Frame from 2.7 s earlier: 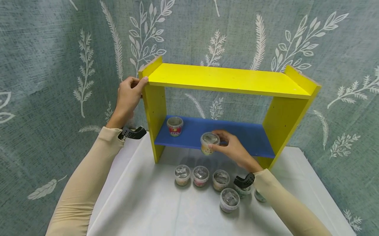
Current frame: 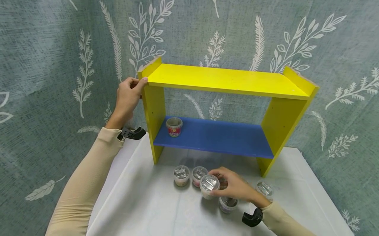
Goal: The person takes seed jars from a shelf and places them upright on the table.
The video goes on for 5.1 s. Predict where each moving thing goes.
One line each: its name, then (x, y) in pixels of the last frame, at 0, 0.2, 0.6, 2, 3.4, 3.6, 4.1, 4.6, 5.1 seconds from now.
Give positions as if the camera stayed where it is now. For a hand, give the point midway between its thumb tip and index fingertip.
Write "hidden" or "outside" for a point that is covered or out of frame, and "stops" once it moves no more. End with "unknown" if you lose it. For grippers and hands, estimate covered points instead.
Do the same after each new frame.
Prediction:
clear seed jar with yellow label: (209, 186) (208, 189) (207, 195) stops
right hand: (203, 182) (202, 185) (201, 192) (203, 189) (194, 157) (191, 153) (182, 141) (179, 132) (176, 126)

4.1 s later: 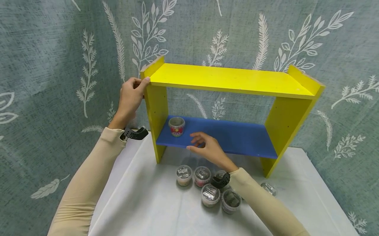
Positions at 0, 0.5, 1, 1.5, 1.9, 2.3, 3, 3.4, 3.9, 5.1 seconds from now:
clear seed jar with red label: (176, 127) (176, 127) (176, 127) (176, 127) (175, 126) (174, 126) (176, 126) (177, 128) (180, 131) (185, 141)
right hand: (184, 141) (182, 131) (179, 126) (175, 123) (172, 121) (171, 121) (171, 122) (173, 123) (176, 126) (180, 137)

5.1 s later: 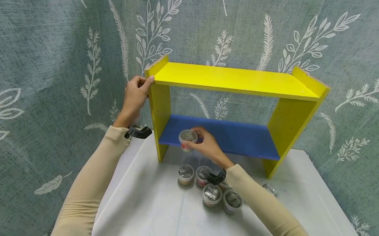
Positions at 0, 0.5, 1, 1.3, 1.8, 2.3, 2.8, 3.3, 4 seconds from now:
clear seed jar with red label: (188, 140) (190, 146) (192, 154) (192, 157) (191, 166) (192, 176) (191, 184) (191, 190) (191, 194)
right hand: (183, 136) (186, 142) (187, 149) (187, 154) (186, 162) (187, 172) (185, 181) (186, 186) (184, 191)

